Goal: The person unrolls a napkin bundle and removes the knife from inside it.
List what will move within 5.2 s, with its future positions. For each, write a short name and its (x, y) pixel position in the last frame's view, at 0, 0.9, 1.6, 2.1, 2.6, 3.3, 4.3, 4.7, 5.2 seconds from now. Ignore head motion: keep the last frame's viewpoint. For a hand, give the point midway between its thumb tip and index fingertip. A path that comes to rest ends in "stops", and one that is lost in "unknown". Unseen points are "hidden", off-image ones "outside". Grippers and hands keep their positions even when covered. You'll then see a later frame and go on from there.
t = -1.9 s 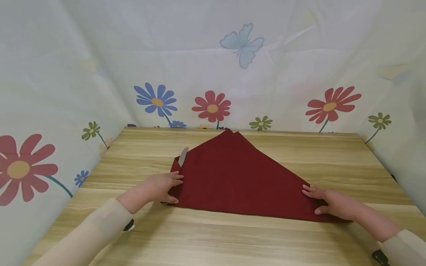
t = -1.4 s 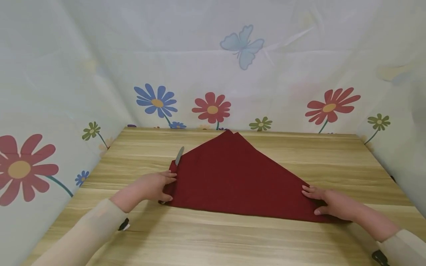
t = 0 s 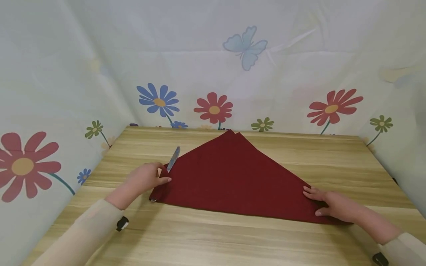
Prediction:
silver table knife: (168, 169) (167, 170) (160, 170) (158, 171) (158, 171) (152, 169) (150, 171) (150, 171) (145, 170)
left hand: (164, 176) (159, 182) (150, 182) (145, 181) (149, 181) (144, 180) (140, 184) (136, 188) (130, 184)

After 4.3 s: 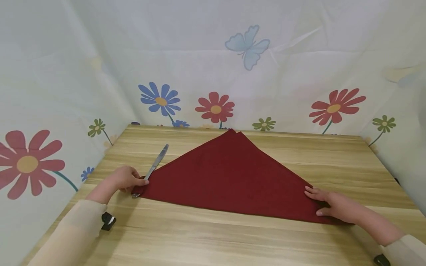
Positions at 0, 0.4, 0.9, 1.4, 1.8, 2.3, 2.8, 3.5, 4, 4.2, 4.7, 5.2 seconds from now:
silver table knife: (152, 170) (151, 170) (146, 169) (145, 170) (146, 170) (145, 170) (145, 170) (145, 170) (145, 170) (145, 170) (145, 169) (142, 161)
left hand: (141, 183) (138, 187) (132, 184) (129, 185) (128, 183) unknown

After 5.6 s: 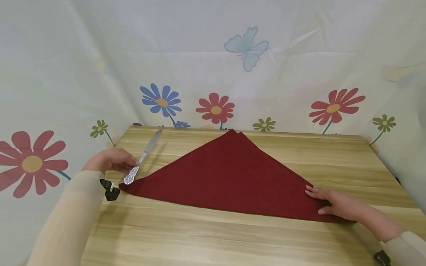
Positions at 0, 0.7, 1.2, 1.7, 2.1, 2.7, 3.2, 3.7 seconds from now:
silver table knife: (143, 157) (147, 146) (151, 143) (152, 143) (159, 143) (161, 146) (160, 148) hidden
left hand: (139, 164) (144, 154) (148, 150) (149, 149) (154, 150) (157, 152) (156, 155) unknown

